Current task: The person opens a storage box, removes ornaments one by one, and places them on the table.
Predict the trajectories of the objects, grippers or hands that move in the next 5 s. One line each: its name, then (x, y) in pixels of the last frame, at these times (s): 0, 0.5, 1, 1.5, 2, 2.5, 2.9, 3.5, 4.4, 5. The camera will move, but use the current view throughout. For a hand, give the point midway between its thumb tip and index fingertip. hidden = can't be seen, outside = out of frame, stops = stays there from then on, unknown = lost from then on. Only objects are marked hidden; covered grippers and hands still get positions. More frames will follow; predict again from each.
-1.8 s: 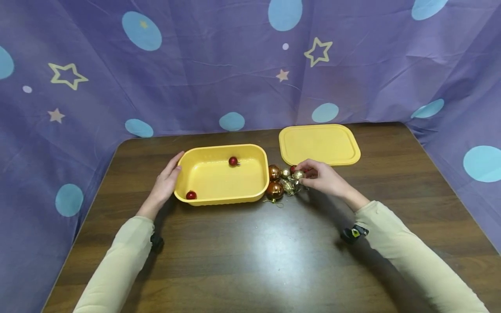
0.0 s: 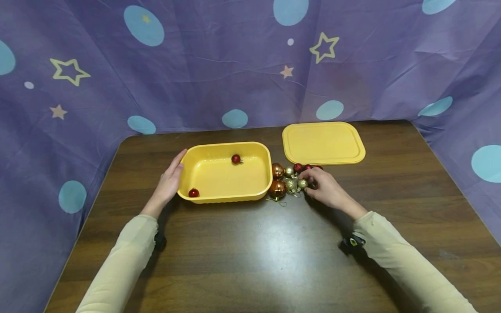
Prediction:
right hand: (297, 184) (295, 180) (296, 180) (297, 179) (294, 178) (296, 178) (285, 176) (229, 183) (191, 183) (186, 193)

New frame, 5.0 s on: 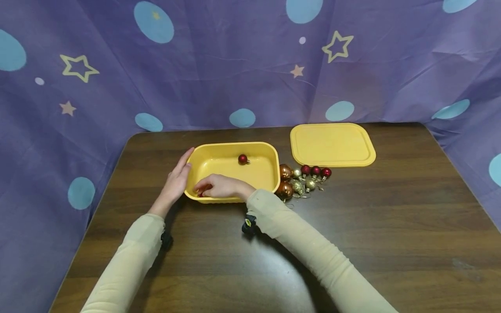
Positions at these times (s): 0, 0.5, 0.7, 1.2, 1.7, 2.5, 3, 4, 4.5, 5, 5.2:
small red ball ornament: (201, 191) (203, 190) (207, 183) (223, 173) (236, 170) (278, 160) (303, 161) (323, 182) (319, 184) (316, 184) (315, 185)
right hand: (192, 192) (193, 188) (197, 178) (212, 173) (226, 170) (271, 160) (296, 159) (315, 180) (313, 184) stops

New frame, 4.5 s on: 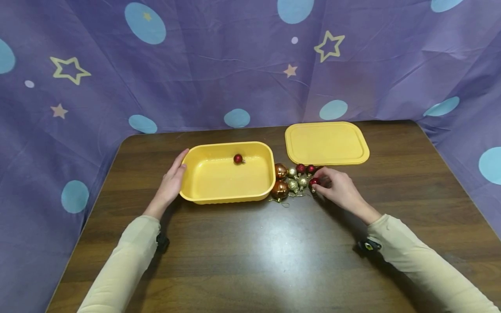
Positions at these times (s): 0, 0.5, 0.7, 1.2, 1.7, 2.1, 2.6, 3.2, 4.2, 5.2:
small red ball ornament: (238, 158) (238, 158) (238, 158) (238, 158) (238, 158) (238, 158) (238, 158) (238, 158) (238, 166) (250, 160)
right hand: (308, 182) (306, 182) (305, 182) (306, 182) (307, 174) (279, 167) (250, 165) (231, 158) (228, 168) (240, 163)

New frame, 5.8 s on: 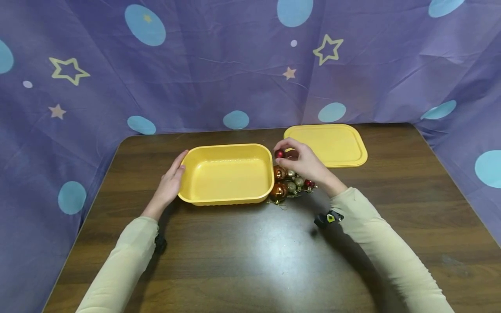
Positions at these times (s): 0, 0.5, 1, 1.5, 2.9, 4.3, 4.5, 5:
small red ball ornament: (279, 154) (301, 157) (315, 164) (323, 176) (322, 182) stops
right hand: (270, 156) (292, 158) (306, 165) (317, 176) (317, 181) stops

